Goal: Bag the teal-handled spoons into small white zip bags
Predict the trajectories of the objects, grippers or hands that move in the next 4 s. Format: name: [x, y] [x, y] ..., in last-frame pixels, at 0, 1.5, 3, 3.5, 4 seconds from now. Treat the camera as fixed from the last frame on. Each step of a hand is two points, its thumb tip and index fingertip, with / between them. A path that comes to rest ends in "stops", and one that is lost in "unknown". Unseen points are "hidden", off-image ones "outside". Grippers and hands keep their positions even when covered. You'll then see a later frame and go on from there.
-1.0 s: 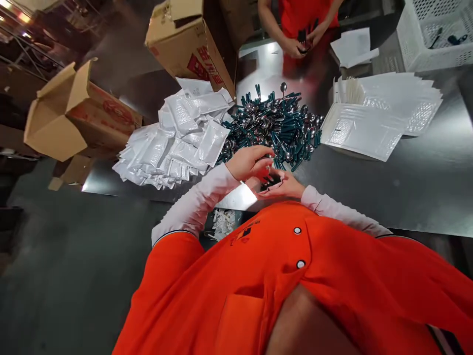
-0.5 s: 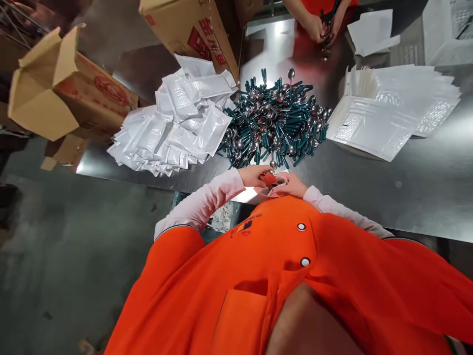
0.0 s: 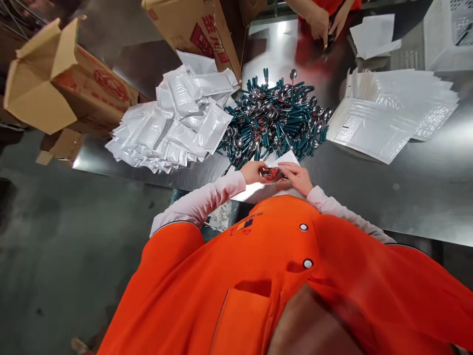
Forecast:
white padded bag: [283, 166] [268, 183] [267, 180] [211, 164] [201, 166]
left hand: [266, 183]/[267, 172] [275, 158]/[275, 157] [261, 172]/[258, 160] [209, 168]/[203, 160] [191, 177]/[182, 174]
right hand: [281, 168]/[277, 170] [268, 166]/[268, 167] [271, 165]/[275, 154] [285, 172]/[288, 167] [290, 185]/[291, 182]

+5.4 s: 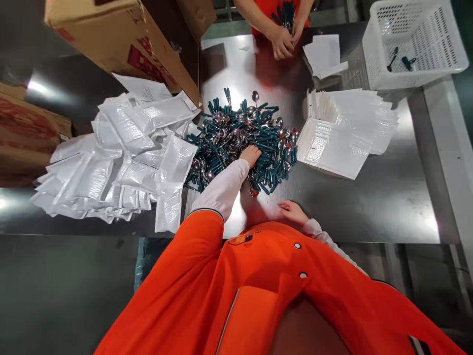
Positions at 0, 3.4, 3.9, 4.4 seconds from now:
bunch of teal-handled spoons: [259, 155] hidden [269, 206] [256, 203]

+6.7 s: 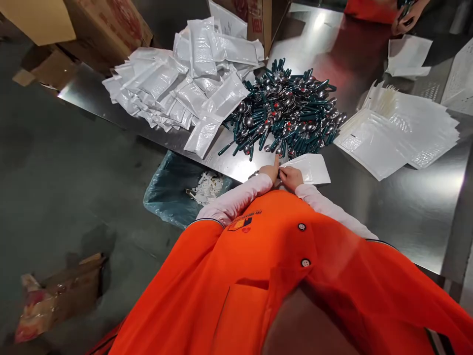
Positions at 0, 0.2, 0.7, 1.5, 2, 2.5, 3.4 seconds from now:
white padded bag: [306, 170] [303, 173] [283, 176] [271, 177] [279, 177] [281, 165] [274, 173]
bunch of teal-handled spoons: [276, 177] [279, 173] [275, 171] [268, 166] [266, 169] [276, 159] hidden
left hand: [274, 176]/[274, 165] [273, 176]/[274, 170] [278, 153]/[281, 149] [258, 177]/[269, 159] [258, 170]/[255, 166] [271, 162]/[267, 158] [283, 153]/[282, 154]

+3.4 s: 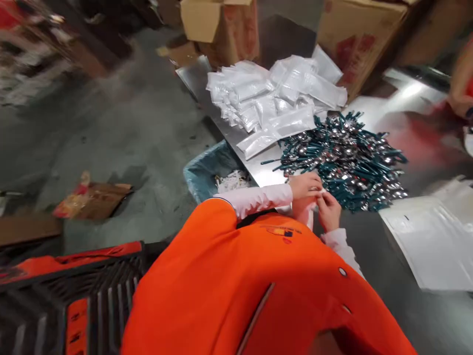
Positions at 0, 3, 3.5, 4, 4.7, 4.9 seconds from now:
white padded bag: [305, 207] hidden [257, 140] stops
right hand: [315, 195]/[314, 198] [323, 207]/[322, 208] [315, 213]/[315, 214] [319, 217]/[319, 216] [327, 224]/[325, 223] [326, 223]/[324, 222]

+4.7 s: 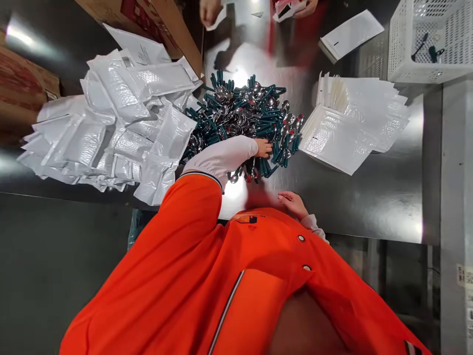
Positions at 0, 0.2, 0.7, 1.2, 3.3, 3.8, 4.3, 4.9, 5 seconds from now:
bunch of teal-handled spoons: [273, 149] [272, 149] [271, 136] [259, 155] [258, 198] [257, 198] [251, 191] [227, 178] [228, 179]
left hand: [264, 156]/[262, 157] [261, 158]/[259, 157] [270, 147]/[271, 137] [275, 170]/[270, 162] [264, 190]/[258, 193] [266, 193]/[259, 196] [270, 193]/[260, 195] [233, 164]/[237, 173] [232, 165]/[238, 174]
right hand: [279, 197]/[277, 196] [277, 198]/[276, 196] [273, 184]/[274, 185] [267, 154]/[252, 161] [257, 216]/[256, 178] [276, 181]/[262, 180] [267, 175]/[252, 184] [258, 184]/[255, 190] [257, 183]/[252, 193]

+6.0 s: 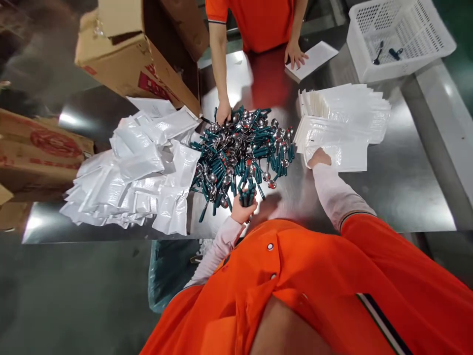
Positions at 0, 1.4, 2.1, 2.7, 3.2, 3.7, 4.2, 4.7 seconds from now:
white padded bag: [333, 145] [289, 198] [267, 224] [261, 243] [262, 229] [264, 228] [258, 224] [261, 220]
bunch of teal-handled spoons: [247, 193] [272, 207] [263, 211] [251, 216] [254, 208] hidden hidden hidden
left hand: [261, 203]/[253, 196] [269, 215]/[266, 201] [263, 207]/[272, 187] [254, 200]/[251, 182] [252, 211]/[249, 208] [261, 200]/[257, 198] [226, 183]/[231, 183] [256, 203]/[254, 199]
right hand: [305, 156]/[308, 153] [271, 205]/[266, 200] [250, 200]/[252, 201] [252, 236]/[247, 220] [262, 211]/[259, 204] [264, 201]/[262, 196] [262, 204]/[270, 204] [269, 198]/[270, 193]

